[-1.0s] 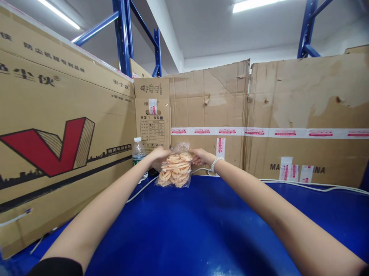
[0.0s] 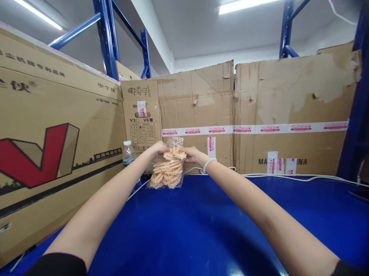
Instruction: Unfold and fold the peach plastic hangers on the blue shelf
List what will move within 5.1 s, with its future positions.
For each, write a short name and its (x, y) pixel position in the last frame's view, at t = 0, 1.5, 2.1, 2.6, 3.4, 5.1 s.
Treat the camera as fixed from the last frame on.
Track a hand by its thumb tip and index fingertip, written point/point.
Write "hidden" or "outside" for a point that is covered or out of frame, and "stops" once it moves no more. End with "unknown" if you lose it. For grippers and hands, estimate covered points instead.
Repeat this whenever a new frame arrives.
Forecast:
clear plastic bag: (175, 151) (209, 154) (215, 195) (220, 203) (228, 213) (227, 213)
peach folding hanger: hidden hidden hidden hidden (224, 206) (236, 203)
left hand: (172, 147)/(170, 149) (202, 154)/(201, 153) (212, 187)/(217, 183) (224, 191)/(221, 182) (214, 219)/(219, 198) (208, 209)/(211, 193)
right hand: (178, 148)/(178, 150) (213, 160)/(215, 158) (226, 209)/(226, 213) (242, 195)/(227, 195) (253, 222)/(238, 216) (255, 215)/(234, 201)

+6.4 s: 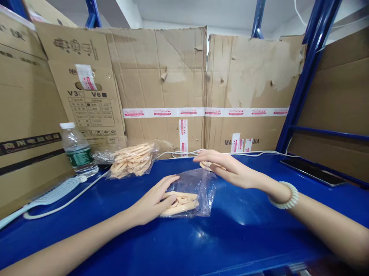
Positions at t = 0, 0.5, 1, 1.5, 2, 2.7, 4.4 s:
clear plastic bag: (191, 193) (191, 193) (194, 203) (197, 209) (187, 204) (143, 146) (133, 147)
peach folding hanger: (180, 203) (180, 203) (183, 209) (181, 216) (183, 197) (209, 145) (185, 161)
left hand: (176, 194)/(180, 178) (175, 193)/(180, 177) (180, 198)/(184, 180) (176, 185)/(174, 177) (166, 176)/(164, 167) (125, 133)/(122, 125) unknown
right hand: (212, 167)/(197, 166) (210, 192)/(193, 199) (195, 218)/(184, 195) (200, 221)/(194, 209) (199, 199)/(188, 191) (216, 155)/(215, 148) (199, 162)/(198, 155)

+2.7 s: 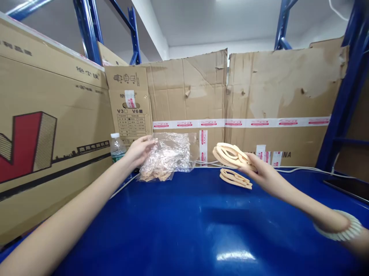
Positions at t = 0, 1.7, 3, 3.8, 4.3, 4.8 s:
peach folding hanger: (236, 179) hidden (228, 175) (218, 211) (202, 193) (202, 203)
peach folding hanger: (232, 156) (206, 170) stops
right hand: (239, 167)/(238, 160) (220, 173)/(219, 165) (233, 181)/(237, 180) (219, 193)/(224, 196) (228, 187)/(233, 191) (229, 188)/(229, 186)

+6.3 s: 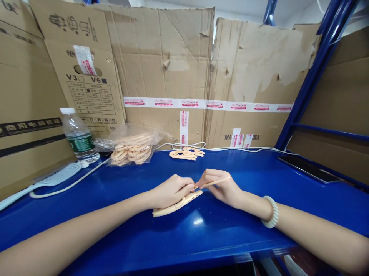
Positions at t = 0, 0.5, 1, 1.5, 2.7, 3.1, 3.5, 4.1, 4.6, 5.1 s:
peach folding hanger: (178, 202) (172, 194) (173, 183) (178, 178) (183, 179) (183, 177) (178, 174) stops
peach hanger piece: (216, 182) (216, 168) (209, 172) (207, 174) (209, 169) (211, 164) (219, 163) (202, 172) (207, 171) (207, 170)
left hand: (195, 185)/(189, 196) (194, 180)/(192, 188) (180, 169)/(184, 163) (183, 164)/(187, 164) (189, 169)/(188, 174) (190, 170)/(190, 178) (179, 164)/(182, 174) stops
right hand: (204, 182)/(197, 188) (206, 172)/(202, 176) (213, 177)/(207, 162) (212, 177)/(208, 176) (192, 192)/(190, 192) (199, 185)/(197, 189) (202, 181)/(200, 189) (207, 185)/(205, 186) (214, 187)/(208, 178) (213, 177)/(208, 172)

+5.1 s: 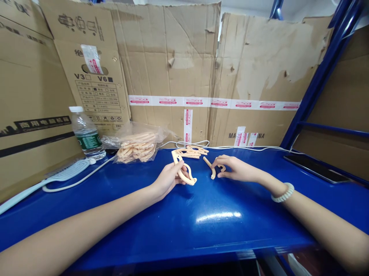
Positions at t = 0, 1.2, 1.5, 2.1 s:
peach folding hanger: (184, 170) (194, 169) (196, 171) (196, 174)
left hand: (185, 160)/(186, 170) (193, 171)/(199, 166) (194, 174)/(195, 169) (191, 167)/(193, 174)
right hand: (217, 175)/(212, 170) (207, 172)/(200, 170) (206, 171)/(202, 173) (208, 167)/(214, 164)

